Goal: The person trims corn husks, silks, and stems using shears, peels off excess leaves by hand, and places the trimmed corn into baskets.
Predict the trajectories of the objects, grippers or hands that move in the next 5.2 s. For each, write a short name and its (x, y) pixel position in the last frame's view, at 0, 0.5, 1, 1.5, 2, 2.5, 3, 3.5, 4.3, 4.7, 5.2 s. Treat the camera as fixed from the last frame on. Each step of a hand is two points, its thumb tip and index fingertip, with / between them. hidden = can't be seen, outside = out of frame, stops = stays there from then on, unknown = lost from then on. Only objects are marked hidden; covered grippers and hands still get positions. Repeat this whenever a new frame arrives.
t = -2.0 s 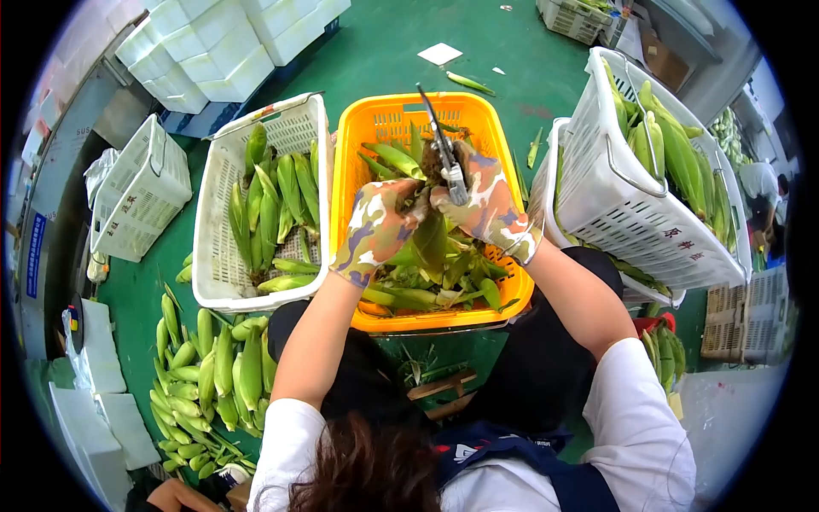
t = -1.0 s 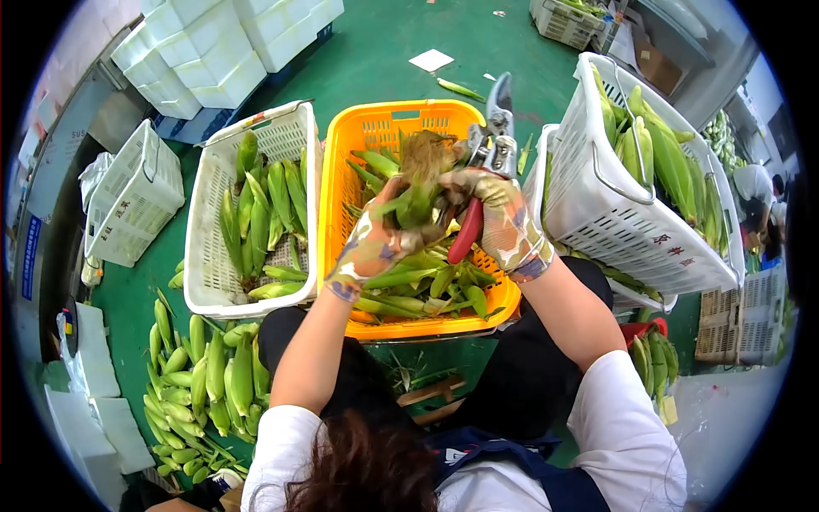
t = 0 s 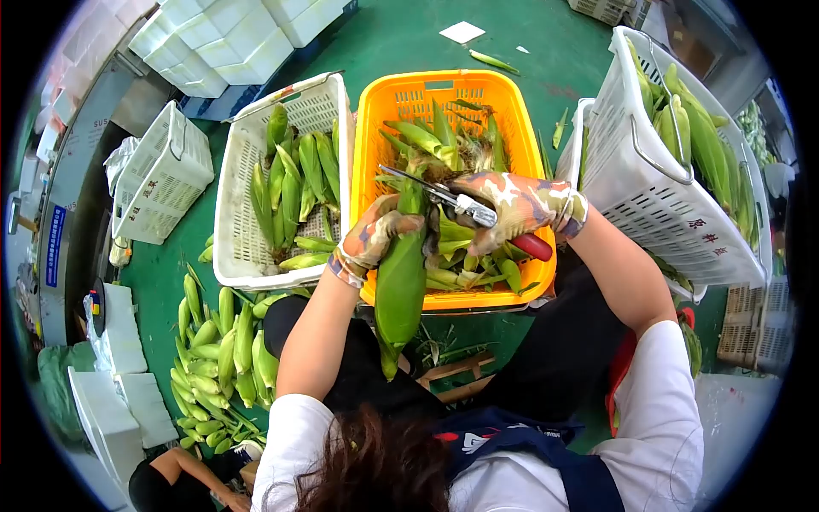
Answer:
red-handled pruning shears: (471, 209) (460, 233) (437, 235) (411, 216) (415, 212) (464, 106) (417, 172) (466, 148) (460, 213) (446, 218) (443, 214)
ear of corn in green husk: (401, 271) (342, 203) (332, 182) (306, 178) (315, 208) (347, 139) (280, 223) (205, 249) hidden hidden hidden
ear of corn in green husk: (303, 261) (303, 261) (303, 261) (303, 261) (303, 261) (303, 261) (303, 261) (303, 261) (303, 261) (300, 242) (240, 164)
green corn husk leaf: hidden hidden hidden hidden hidden hidden hidden (417, 106) (464, 147) stops
left hand: (404, 212)/(404, 195) (282, 152)/(292, 156) (264, 176)/(273, 167) (229, 189)/(238, 181) (233, 177)/(244, 180) (267, 174)/(283, 156) (191, 272)/(201, 257) (160, 305)/(168, 297) (233, 252)/(224, 244) (325, 267)/(331, 256) (275, 181)/(264, 153)
right hand: (470, 250)/(460, 214) (447, 268)/(459, 241) (422, 204)/(421, 219) (398, 224)/(405, 229) (420, 245)/(435, 201) (418, 122)/(435, 104) (380, 189)/(409, 152) (431, 170)/(449, 143) (456, 239)/(463, 204) (441, 241)/(445, 205) (420, 245)/(436, 211)

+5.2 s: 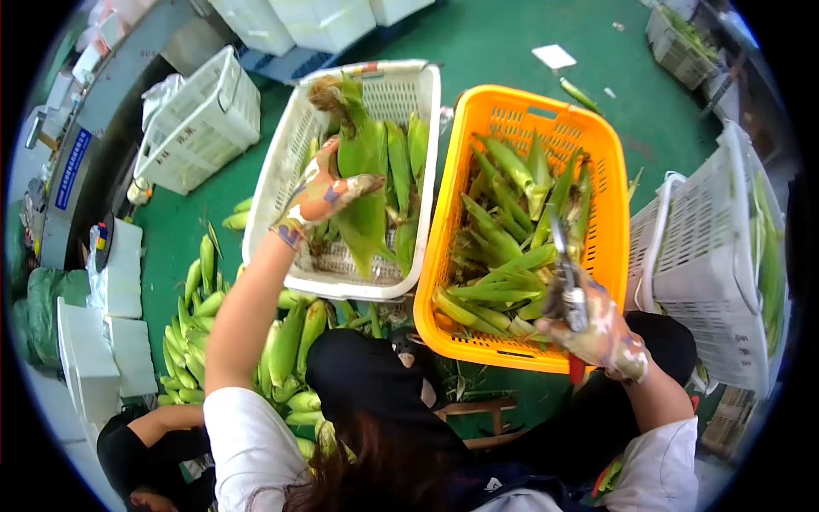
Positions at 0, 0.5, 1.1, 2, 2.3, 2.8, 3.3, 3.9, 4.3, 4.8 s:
red-handled pruning shears: (572, 297) (585, 288) (585, 278) (624, 260) (636, 242) (647, 224) (702, 242) (637, 234) (679, 230) (674, 243)
ear of corn in green husk: (360, 179) (478, 288) (510, 322) (527, 289) (589, 283) (603, 290) (605, 271) (618, 302) (619, 288) (623, 276)
left hand: (362, 186)/(349, 141) (471, 237)/(458, 187) (522, 306)/(520, 239) (532, 274)/(514, 209) (553, 283)/(565, 237) (572, 266)/(567, 221) (479, 162)/(493, 161) (570, 228)/(562, 224) (548, 207)/(534, 192) (588, 216)/(573, 210)
right hand: (540, 326)/(562, 288) (570, 327)/(591, 247) (576, 321)/(582, 289) (595, 278)/(592, 277) (610, 264)/(605, 263) (609, 249)/(616, 227) (671, 233)/(677, 222) (616, 245)/(628, 219) (647, 231)/(658, 220) (640, 242)/(650, 235)

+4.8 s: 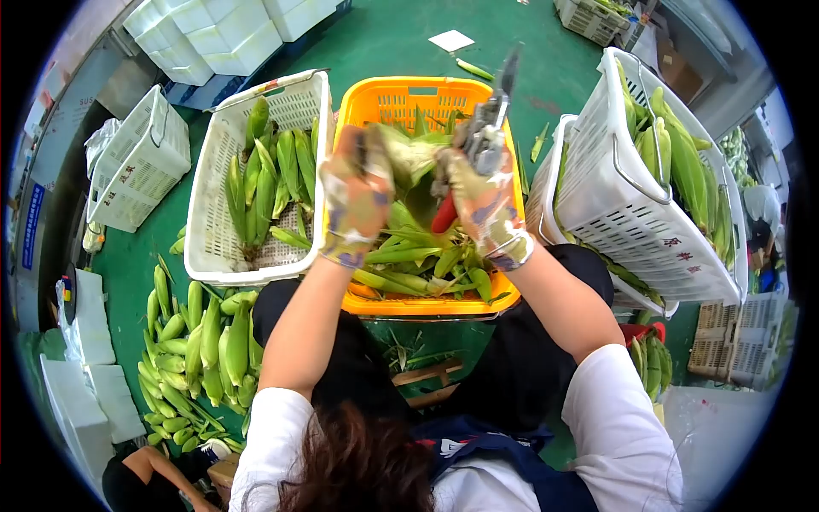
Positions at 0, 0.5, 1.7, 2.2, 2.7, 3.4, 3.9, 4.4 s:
red-handled pruning shears: (484, 141) (529, 143) (521, 134) (520, 135) (530, 173) (453, 177) (509, 158) (493, 157)
ear of corn in green husk: (412, 173) (410, 158) (422, 167) (421, 168) (420, 187) (417, 203) (431, 191) (288, 190)
left hand: (385, 141)/(377, 143) (311, 119)/(329, 114) (362, 119)/(375, 110) (350, 124)/(373, 117) (378, 170)/(369, 142) (412, 210)/(399, 175) (411, 251)/(404, 187) (304, 208)/(278, 171)
right hand: (443, 148)/(453, 141) (506, 125)/(501, 127) (506, 125)/(499, 121) (506, 124)/(498, 124) (465, 196)/(483, 175) (429, 196)/(444, 166) (464, 180)/(474, 168) (464, 189)/(479, 147)

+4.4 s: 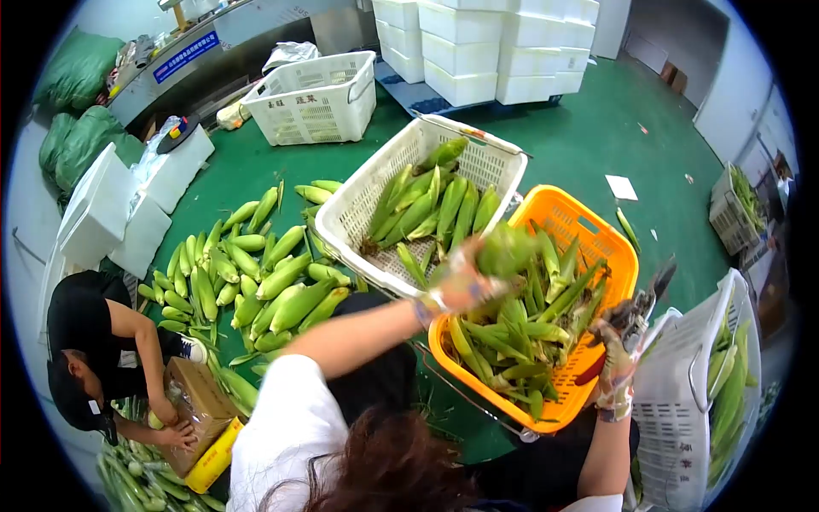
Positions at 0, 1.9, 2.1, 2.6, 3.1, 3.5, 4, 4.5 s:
red-handled pruning shears: (630, 320) (594, 327) (582, 327) (624, 282) (647, 299) (656, 308) (580, 349) (603, 326)
ear of corn in green husk: (416, 214) (546, 275) (520, 280) (516, 305) (521, 308) (527, 307) (469, 312) (460, 291)
left hand: (509, 274)/(503, 232) (551, 259)/(568, 243) (565, 286)/(569, 239) (560, 294)/(570, 258) (582, 281)/(590, 264) (574, 334)/(585, 289) (547, 299)/(550, 263) (523, 254)/(521, 240)
right hand: (601, 330)/(624, 307) (556, 327)/(574, 307) (560, 327)/(587, 297) (610, 282)/(628, 258) (617, 296)/(622, 287) (634, 309)/(640, 295) (567, 363)/(593, 331) (581, 350)/(579, 345)

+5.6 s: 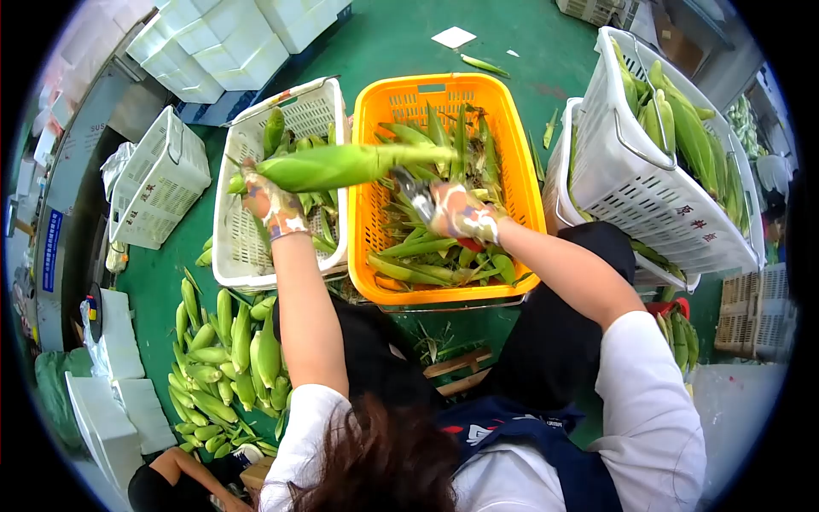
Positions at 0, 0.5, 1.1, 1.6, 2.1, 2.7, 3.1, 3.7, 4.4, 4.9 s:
red-handled pruning shears: (425, 205) (418, 177) (461, 194) (471, 195) (456, 185) (451, 122) (508, 105) (483, 116) (488, 111) (531, 99)
ear of corn in green husk: (326, 168) (347, 181) (244, 258) (239, 387) hidden hidden hidden hidden hidden hidden
ear of corn in green husk: hidden hidden (338, 231) (338, 231) (347, 231) (339, 170) (446, 165) (455, 189) (461, 170) (452, 121)
left hand: (248, 164)/(255, 159) (271, 151)/(288, 143) (195, 292)/(204, 296) (208, 350)/(204, 352) (353, 217)/(342, 217) (323, 240)/(328, 203) (428, 202)/(411, 161) (461, 152)/(459, 145) (447, 141)/(443, 125) (423, 92)/(431, 81)
right hand: (432, 219)/(437, 213) (423, 200)/(435, 172) (454, 216)/(469, 171) (460, 228)/(478, 181) (437, 215)/(447, 185) (419, 146)/(425, 125) (467, 127)/(476, 104) (466, 134)/(475, 111) (461, 125)/(480, 104) (489, 109)/(501, 91)

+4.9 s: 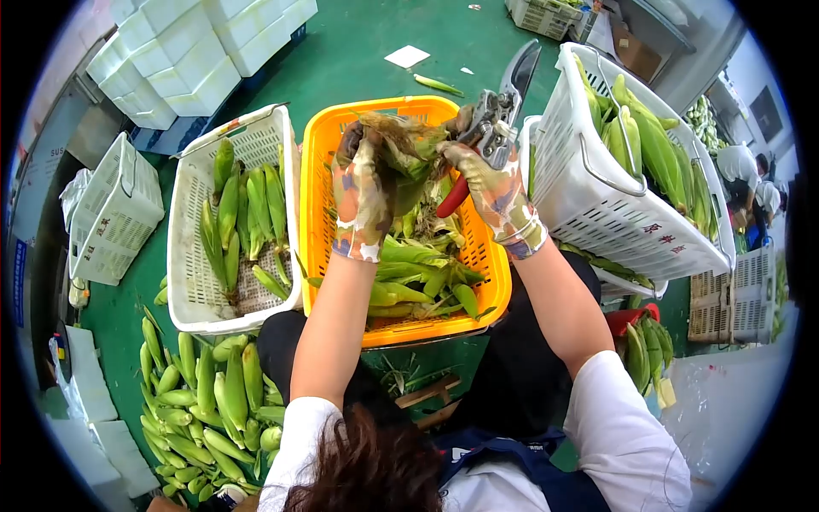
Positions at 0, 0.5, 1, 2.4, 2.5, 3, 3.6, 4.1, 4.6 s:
red-handled pruning shears: (493, 134) (474, 153) (488, 184) (482, 212) (463, 255) (476, 267) (457, 251) (452, 205) (452, 180)
ear of corn in green husk: (404, 166) (425, 194) (395, 201) (395, 203) (407, 225) (414, 264) (409, 257) (408, 250) (410, 244)
left hand: (372, 131)/(381, 117) (389, 145)/(406, 139) (346, 165)/(355, 160) (411, 239)/(393, 196) (413, 262)/(397, 216) (407, 294)/(402, 247) (406, 296)/(408, 261) (409, 292)/(402, 260) (399, 278)/(393, 244)
right hand: (446, 148)/(460, 127) (441, 161)/(459, 138) (463, 195)/(461, 191) (449, 222)/(455, 203) (448, 254)/(450, 224) (453, 281)/(457, 249) (421, 269)/(431, 224) (430, 224)/(437, 214) (427, 197)/(441, 177)

